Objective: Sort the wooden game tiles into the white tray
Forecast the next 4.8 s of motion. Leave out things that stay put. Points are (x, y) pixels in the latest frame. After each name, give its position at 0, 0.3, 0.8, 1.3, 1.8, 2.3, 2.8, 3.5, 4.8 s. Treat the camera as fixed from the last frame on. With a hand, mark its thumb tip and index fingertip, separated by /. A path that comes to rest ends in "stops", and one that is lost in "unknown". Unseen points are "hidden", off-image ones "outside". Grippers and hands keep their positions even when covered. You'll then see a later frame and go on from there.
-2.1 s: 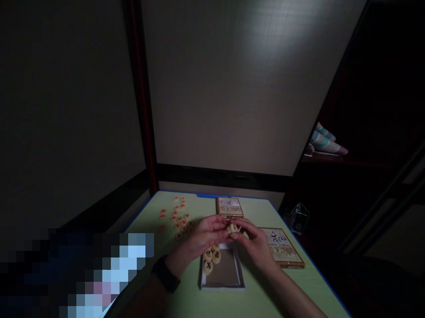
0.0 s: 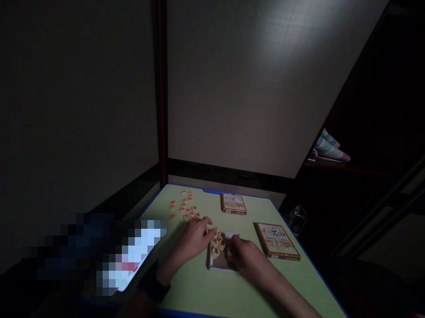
round wooden tile with black character: (229, 252) (223, 254) stops
left hand: (216, 229)/(215, 229) (218, 254)/(218, 242) (216, 259)/(218, 238) (213, 255)/(214, 237) (184, 226)/(188, 225) (191, 228)/(197, 226) (197, 230)/(203, 227) (234, 220)/(240, 216) (240, 225)/(239, 219)
right hand: (235, 258)/(230, 252) (230, 258)/(223, 253) (227, 258)/(221, 254) (228, 260)/(221, 256) (239, 228)/(238, 230) (241, 224)/(239, 227) (241, 224)/(239, 228) (241, 222)/(236, 215) (237, 228)/(236, 221)

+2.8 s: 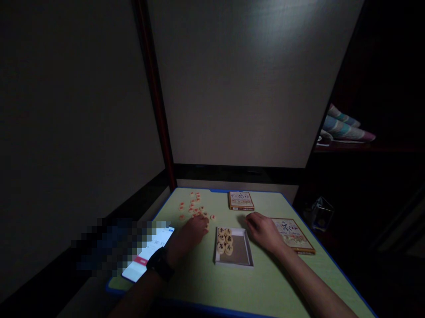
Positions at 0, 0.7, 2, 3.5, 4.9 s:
small stack of round wooden tiles: hidden (240, 215) (243, 219) (240, 221) (236, 251)
left hand: (205, 229)/(210, 226) (238, 216)/(244, 212) (243, 220)/(244, 215) (245, 222)/(242, 218) (217, 253)/(218, 257)
right hand: (247, 220)/(246, 224) (244, 217)/(240, 211) (242, 224)/(240, 217) (241, 225)/(238, 217) (238, 254)/(236, 254)

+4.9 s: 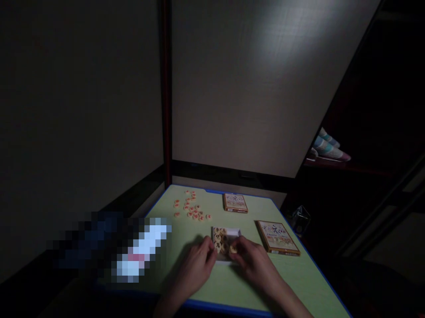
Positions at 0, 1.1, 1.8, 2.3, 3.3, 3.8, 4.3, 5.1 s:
small stack of round wooden tiles: (233, 250) (233, 257) hidden hidden hidden (220, 256) stops
left hand: (213, 252)/(215, 255) (217, 268)/(214, 264) (214, 269)/(214, 265) (214, 268)/(214, 264) (214, 268)/(214, 265) (211, 269)/(211, 261) (213, 229)/(212, 237) (214, 230)/(213, 239)
right hand: (235, 253)/(233, 252) (239, 253)/(236, 260) (232, 256)/(228, 252) (232, 255)/(227, 253) (230, 263)/(221, 254) (241, 235)/(240, 243) (230, 234)/(229, 238) (228, 231)/(226, 234)

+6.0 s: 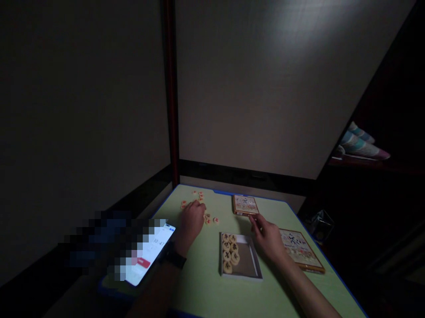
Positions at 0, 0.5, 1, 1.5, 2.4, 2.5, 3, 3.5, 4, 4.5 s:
left hand: (200, 211)/(203, 212) (211, 217)/(209, 219) (206, 216)/(208, 219) (205, 216)/(209, 219) (208, 217)/(208, 218) (208, 217)/(208, 218) (207, 213)/(207, 216) (202, 210)/(203, 208) (193, 211)/(197, 207) (190, 207)/(194, 203)
right hand: (250, 219)/(248, 220) (247, 224)/(245, 225) (247, 225)/(245, 226) (247, 225)/(245, 226) (247, 225)/(244, 226) (247, 225)/(244, 226) (247, 226)/(244, 226) (245, 220)/(241, 221) (208, 210)/(201, 211) (208, 216)/(206, 218)

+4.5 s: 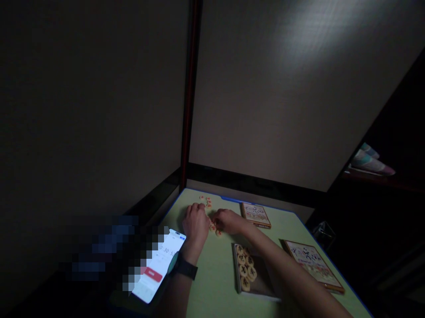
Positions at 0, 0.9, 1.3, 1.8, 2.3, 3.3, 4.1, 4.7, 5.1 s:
round wooden game tile: hidden (240, 218) (250, 223) (250, 230) (258, 250) (259, 286) stops
round wooden game tile: hidden (234, 217) (234, 224) (242, 232) (239, 230) (245, 243) stops
left hand: (201, 214)/(204, 210) (235, 216)/(234, 216) (235, 213)/(234, 224) (246, 232)/(243, 230) (243, 227)/(241, 229) (250, 239)/(247, 241) (251, 242)/(247, 243) stops
right hand: (219, 224)/(215, 226) (236, 221)/(234, 212) (248, 225)/(247, 219) (248, 233)/(246, 227) (255, 254)/(253, 251) (274, 290)/(261, 290) (262, 288)/(259, 284) (267, 273)/(259, 269) (274, 286)/(260, 282)

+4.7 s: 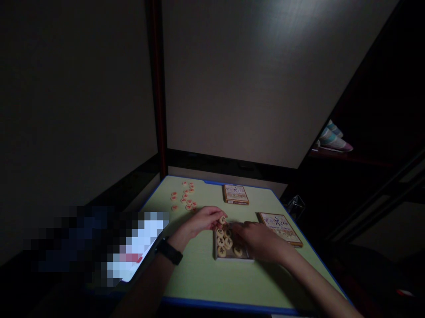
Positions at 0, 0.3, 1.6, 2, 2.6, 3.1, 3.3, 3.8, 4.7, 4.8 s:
round wooden game tile: (238, 251) (235, 252) (229, 253) (229, 253) hidden hidden hidden hidden hidden hidden
round wooden game tile: (222, 220) (223, 219) (225, 220) (226, 223) (231, 247) (230, 251) stops
left hand: (228, 216)/(226, 219) (228, 216)/(226, 219) (228, 216)/(226, 217) (229, 218)/(229, 219) (221, 202)/(219, 209) (221, 204)/(220, 210) (221, 204)/(220, 210) (220, 204)/(220, 211) (216, 218)/(214, 226) (217, 219)/(215, 227)
right hand: (242, 241)/(235, 238) (247, 250)/(236, 248) (230, 228)/(229, 221) (227, 229)/(226, 219) (233, 251)/(236, 253) (229, 258)/(229, 251) (229, 258)/(230, 249) (227, 255)/(231, 246) (235, 214)/(235, 216) (235, 215)/(235, 218)

